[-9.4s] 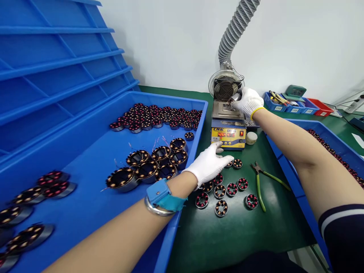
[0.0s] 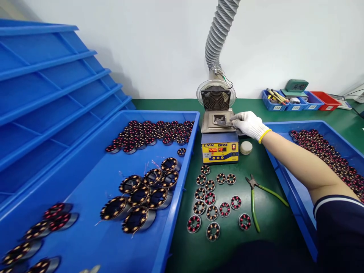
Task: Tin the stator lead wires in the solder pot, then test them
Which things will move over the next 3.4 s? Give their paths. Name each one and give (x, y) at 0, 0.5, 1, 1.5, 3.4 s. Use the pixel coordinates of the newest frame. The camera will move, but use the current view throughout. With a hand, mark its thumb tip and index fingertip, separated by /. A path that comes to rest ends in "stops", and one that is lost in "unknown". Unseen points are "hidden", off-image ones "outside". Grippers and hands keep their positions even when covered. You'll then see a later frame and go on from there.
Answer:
flat metal scraper: (225, 123) (256, 123) (231, 133) hidden hidden
bunch of large stators: (129, 202) (129, 202) (129, 202) (129, 202) (132, 195)
bunch of large stators: (162, 180) (162, 180) (162, 180) (162, 180) (168, 169)
right hand: (233, 123)/(230, 121) (258, 125)/(256, 123) (244, 136)/(239, 129) (220, 173)/(214, 161) (168, 179)/(169, 178)

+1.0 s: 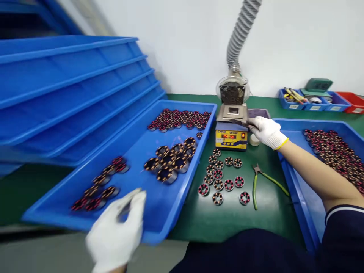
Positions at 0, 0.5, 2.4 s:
bunch of large stators: (183, 153) (183, 153) (188, 146)
right hand: (253, 126)/(249, 120) (227, 152)/(223, 142) (187, 154)/(188, 154)

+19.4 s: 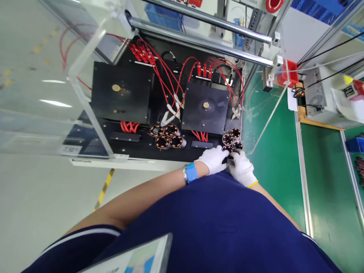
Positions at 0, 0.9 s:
copper-wound stator: (229, 159) (208, 97)
left hand: (228, 164)/(228, 155) (212, 106)/(209, 100)
right hand: (231, 163)/(230, 154) (231, 107)/(241, 100)

